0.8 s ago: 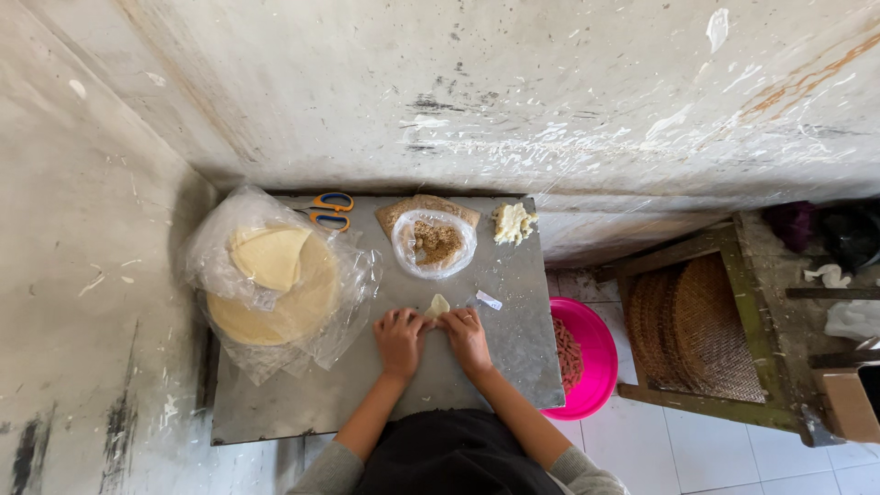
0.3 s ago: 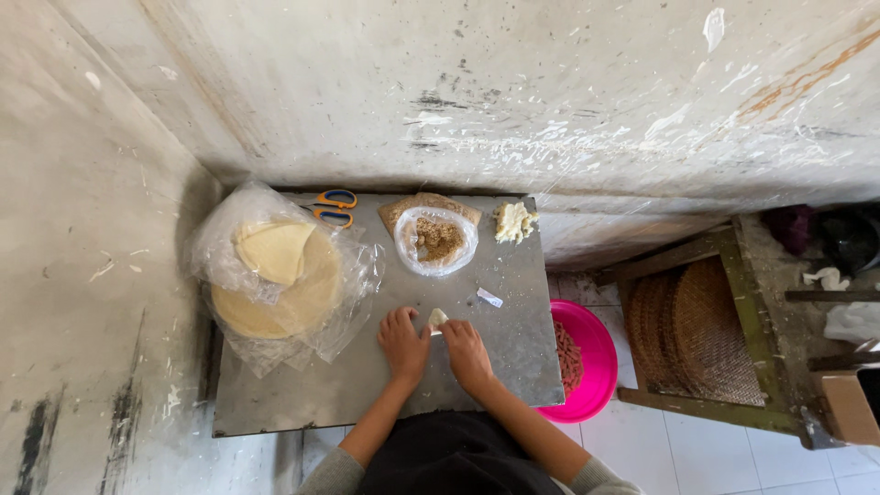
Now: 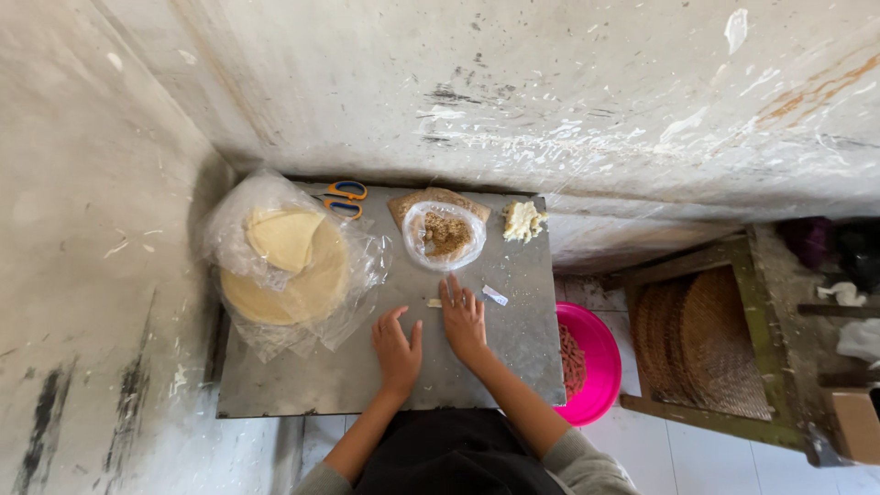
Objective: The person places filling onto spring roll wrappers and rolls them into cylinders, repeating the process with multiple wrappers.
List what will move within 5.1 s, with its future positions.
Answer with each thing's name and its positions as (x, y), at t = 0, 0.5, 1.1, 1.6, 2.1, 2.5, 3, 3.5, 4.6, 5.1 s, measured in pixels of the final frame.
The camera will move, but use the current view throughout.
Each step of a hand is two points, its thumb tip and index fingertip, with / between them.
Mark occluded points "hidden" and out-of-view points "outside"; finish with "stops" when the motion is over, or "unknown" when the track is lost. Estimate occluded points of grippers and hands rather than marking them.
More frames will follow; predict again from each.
small rolled spring roll: (439, 302) (436, 311) (508, 324) (614, 375) hidden hidden hidden hidden hidden hidden
small stack of triangular wrappers: hidden hidden hidden hidden hidden hidden (310, 217) (464, 293) (421, 306) (425, 310)
small white plastic packet: (495, 294) (495, 294) (495, 294) (495, 294) (495, 294) (495, 294) (495, 294) (495, 294) (518, 261) (516, 264)
left hand: (419, 324)/(403, 308) (428, 329)/(421, 317) (455, 335)/(453, 324) (416, 347)/(399, 337) (340, 322)/(286, 310) (266, 316)/(236, 305) (269, 317)/(251, 306) (383, 338)/(377, 321) (425, 329)/(421, 326) (424, 328)/(417, 314)
right hand: (454, 311)/(446, 281) (442, 318)/(449, 297) (522, 331)/(518, 322) (605, 315)/(607, 307) (351, 274)/(337, 264) (277, 259)/(273, 228) (331, 224)/(329, 226) (471, 306)/(472, 293) (505, 289)/(510, 274) (445, 316)/(448, 313)

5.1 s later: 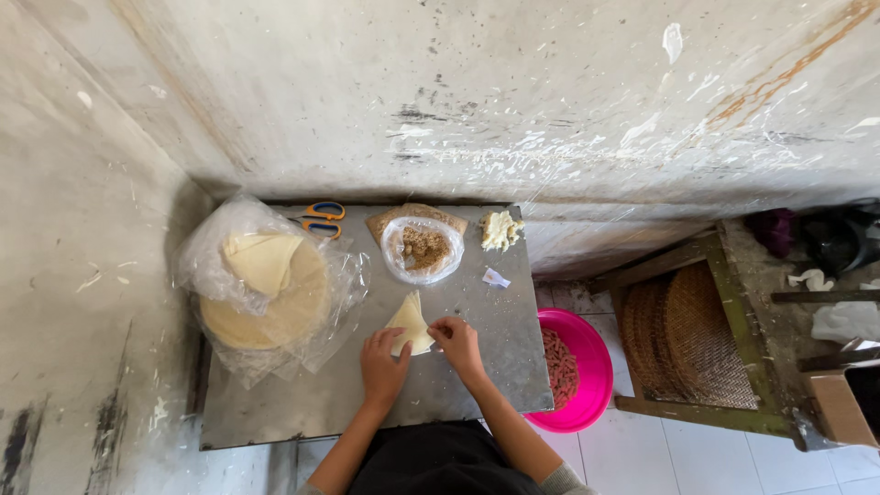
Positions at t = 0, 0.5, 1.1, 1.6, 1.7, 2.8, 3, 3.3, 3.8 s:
single triangular wrapper: hidden hidden (419, 334) (458, 321) (465, 321) (460, 331) (470, 336) stops
left hand: (409, 345)/(402, 332) (401, 351)/(390, 344) (402, 336)/(393, 333) (455, 332)/(447, 303) (455, 333)/(441, 305) (387, 322)/(383, 321) (390, 324)/(381, 321) (384, 324)/(373, 323) (375, 325)/(369, 324)
right hand: (430, 332)/(433, 329) (488, 320)/(490, 319) (419, 342)/(431, 334) (477, 322)/(489, 313) (481, 326)/(492, 316) (454, 333)/(461, 314) (423, 337)/(430, 319) (416, 340)/(422, 322) (414, 340)/(417, 324)

